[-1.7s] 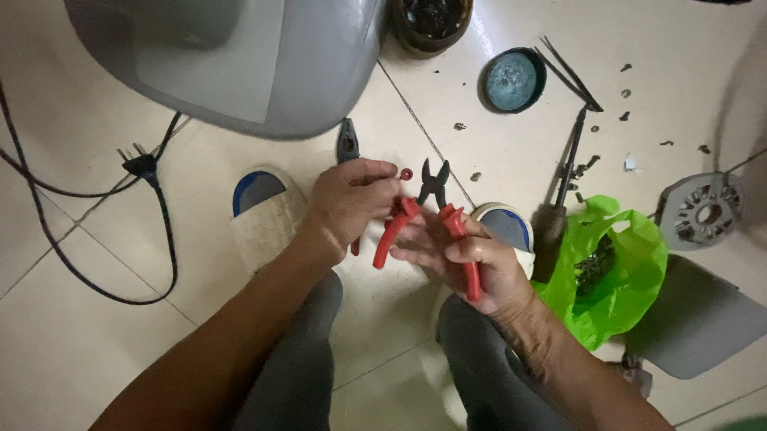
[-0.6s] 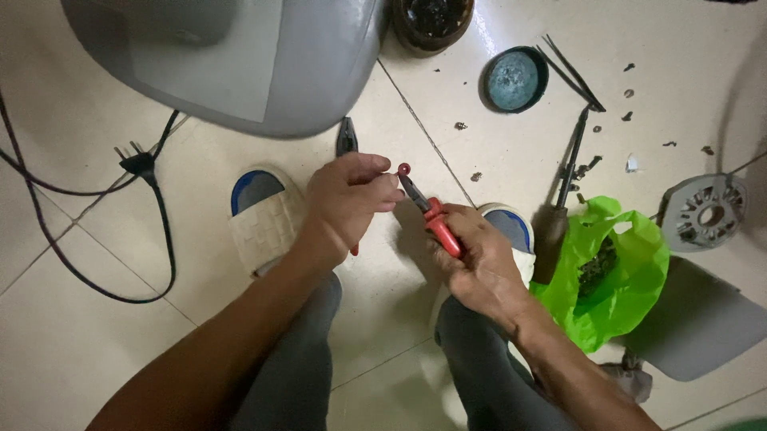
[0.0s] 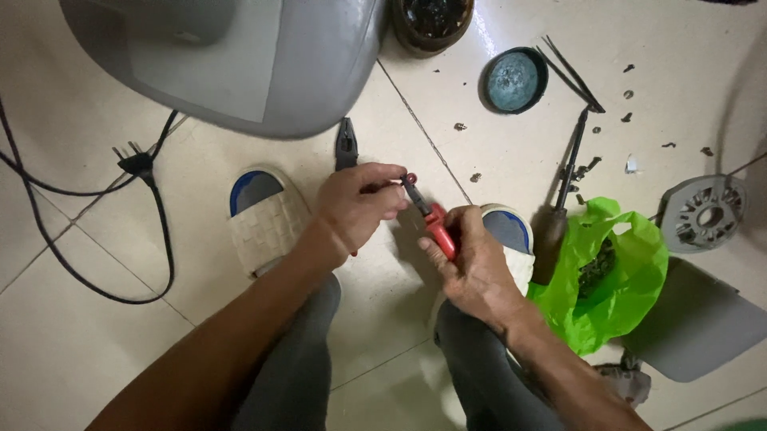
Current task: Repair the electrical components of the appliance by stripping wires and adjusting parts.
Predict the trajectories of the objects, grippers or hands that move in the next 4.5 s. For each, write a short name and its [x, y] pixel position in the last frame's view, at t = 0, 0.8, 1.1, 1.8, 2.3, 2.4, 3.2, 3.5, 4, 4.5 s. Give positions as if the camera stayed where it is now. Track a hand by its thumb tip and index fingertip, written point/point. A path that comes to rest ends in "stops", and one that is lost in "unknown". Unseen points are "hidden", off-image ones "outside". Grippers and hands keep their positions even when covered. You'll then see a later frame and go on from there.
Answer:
red-handled diagonal cutters: [434, 220] [427, 232] [427, 231] [436, 225] [438, 230] [436, 232] [433, 236] [437, 239] [461, 186] [466, 177]
small red ring-shaped electrical component: [409, 180] [399, 188] [395, 181] [409, 185] [407, 190] [408, 191] [407, 197] [407, 200] hidden hidden
small dark red washer: [410, 178] hidden hidden hidden hidden hidden hidden hidden hidden [428, 195]
left hand: [407, 191]/[405, 171] [400, 184]/[399, 192] [389, 175]/[395, 184] [405, 181]/[406, 183] [405, 188]/[406, 189] [406, 186]/[405, 187] [405, 194]/[407, 199] [403, 199]/[405, 201] [416, 201]/[416, 200] [395, 187]/[408, 179]
right hand: [423, 244]/[443, 219] [428, 258]/[428, 219] [419, 259]/[420, 235] [422, 247]/[426, 239] [426, 255]/[429, 242] [425, 253]/[422, 248] [420, 259]/[425, 261] [431, 263]/[427, 254] [438, 212]/[441, 207] [443, 196]/[451, 186]

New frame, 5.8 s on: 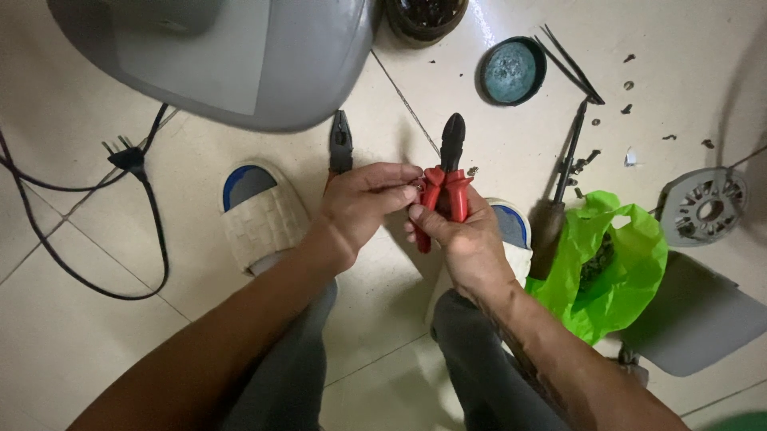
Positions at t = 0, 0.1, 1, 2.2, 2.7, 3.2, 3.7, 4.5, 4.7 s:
red-handled diagonal cutters: [446, 182] [442, 183] [459, 179] [464, 179] [463, 179] [464, 180] [462, 185] [415, 220] [406, 216]
small red ring-shaped electrical component: [418, 187] [414, 186] [421, 211] [418, 214] [420, 210] [422, 209] [422, 211] [389, 172] [386, 171]
small metal screw: hidden hidden hidden [418, 213] [420, 210] [422, 209] [409, 194] [389, 173] [386, 171]
left hand: [416, 188]/[418, 168] [410, 187]/[412, 168] [412, 213]/[418, 211] [418, 215]/[425, 207] [410, 212]/[420, 206] [419, 212]/[425, 205] [418, 210]/[427, 196] [378, 171]/[388, 171] [377, 169]/[386, 171]
right hand: [410, 209]/[418, 191] [411, 209]/[419, 193] [420, 214]/[430, 192] [430, 217]/[436, 187] [429, 212]/[435, 185] [427, 212]/[432, 187] [432, 219]/[431, 197] [408, 247]/[428, 203] [407, 251]/[427, 192]

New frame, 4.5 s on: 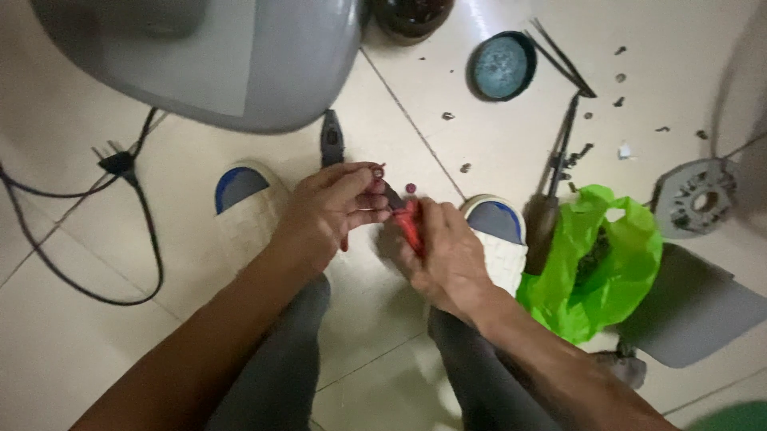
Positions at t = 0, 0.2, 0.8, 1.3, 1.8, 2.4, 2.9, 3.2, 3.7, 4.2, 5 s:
wooden-handled screwdriver: [552, 190] [552, 190] [547, 192] [450, 242] [433, 244] [476, 252] [474, 244] [468, 247] [472, 249] [472, 265] [477, 257]
small red ring-shaped electrical component: [378, 172] [374, 171] [365, 162] [343, 144] [357, 143] [388, 124] [405, 152] [402, 151] [402, 151] [415, 162] [410, 158]
small metal screw: [378, 174] [375, 171] [365, 163] [343, 145] [358, 145] hidden hidden hidden hidden hidden hidden
left hand: [366, 172]/[376, 171] [365, 170]/[375, 172] [353, 167]/[368, 160] [334, 148]/[347, 148] [344, 150]/[353, 148] [379, 124]/[393, 128] [398, 154]/[409, 155] [389, 154]/[404, 153] [389, 153]/[403, 155] [399, 159]/[413, 159] [393, 160]/[408, 162]
right hand: [399, 247]/[418, 202] [399, 251]/[417, 191] [514, 229]/[559, 210] [490, 288]/[481, 243] [465, 280]/[454, 245] [496, 288]/[489, 252] [489, 283]/[481, 249] [493, 282]/[476, 261] [479, 291]/[488, 248] [479, 289]/[470, 263] [470, 297]/[470, 247]

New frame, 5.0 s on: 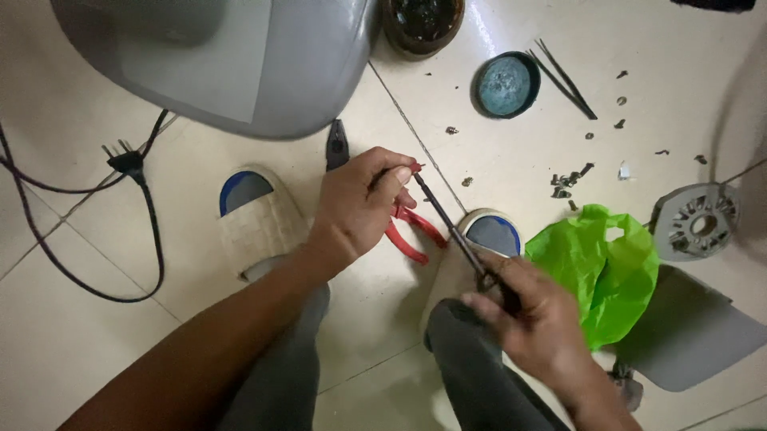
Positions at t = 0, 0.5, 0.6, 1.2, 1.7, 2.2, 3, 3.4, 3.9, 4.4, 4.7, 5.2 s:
wooden-handled screwdriver: [478, 268] [477, 279] [482, 287] [470, 279] [471, 273] [478, 281] [479, 265] [515, 243] [532, 223] [536, 197] stops
small red ring-shaped electrical component: [416, 168] [421, 168] [423, 174] [415, 172] [418, 172] [417, 172] [410, 172] [412, 171] [418, 174] [432, 190] [443, 204] [458, 208]
small metal screw: hidden hidden hidden hidden hidden hidden [409, 177] [474, 148] [503, 130] [522, 132] stops
left hand: [399, 169]/[414, 171] [407, 172]/[418, 172] [408, 172]/[421, 178] [399, 169]/[412, 174] [403, 172]/[410, 176] [399, 168]/[410, 175] [398, 168]/[409, 176] [408, 172]/[408, 172] [419, 182]/[420, 164] [427, 193]/[431, 172] [439, 212]/[439, 184] [450, 208]/[458, 194]
right hand: [470, 307]/[472, 258] [492, 314]/[478, 268] [506, 309]/[480, 270] [471, 298]/[462, 274] [473, 286]/[455, 272] [499, 291]/[461, 272] [478, 294]/[481, 256] [504, 269]/[515, 240] [518, 241]/[537, 221] [462, 209]/[461, 190] [449, 210]/[447, 202] [464, 220]/[458, 210]

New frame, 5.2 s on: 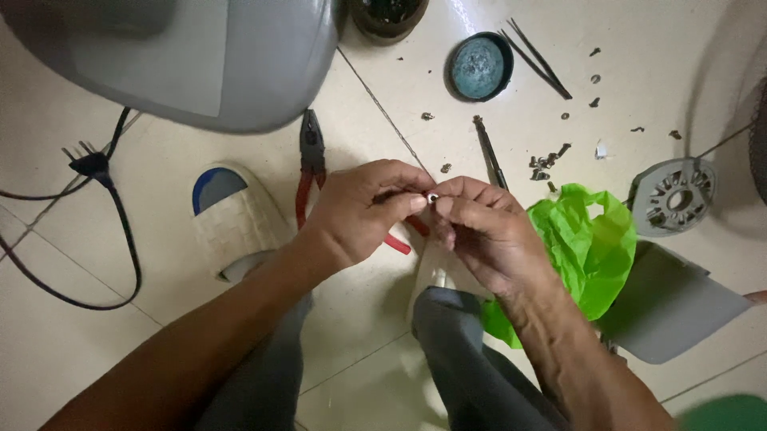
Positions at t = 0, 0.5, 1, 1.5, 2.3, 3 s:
wooden-handled screwdriver: [500, 180] [500, 180] [500, 180] [505, 201] [511, 199] [516, 197]
small red ring-shaped electrical component: [431, 198] [426, 186] [423, 191] [406, 181] [391, 180] [391, 177]
left hand: [423, 198]/[431, 183] [411, 183]/[426, 179] [420, 186]/[428, 187] [401, 177]/[401, 179] [384, 173]/[389, 179] [382, 171]/[388, 181]
right hand: [437, 210]/[431, 200] [434, 200]/[431, 197] [430, 196]/[425, 195] [485, 184]/[493, 174] [490, 122]/[497, 116] [496, 180]/[513, 174]

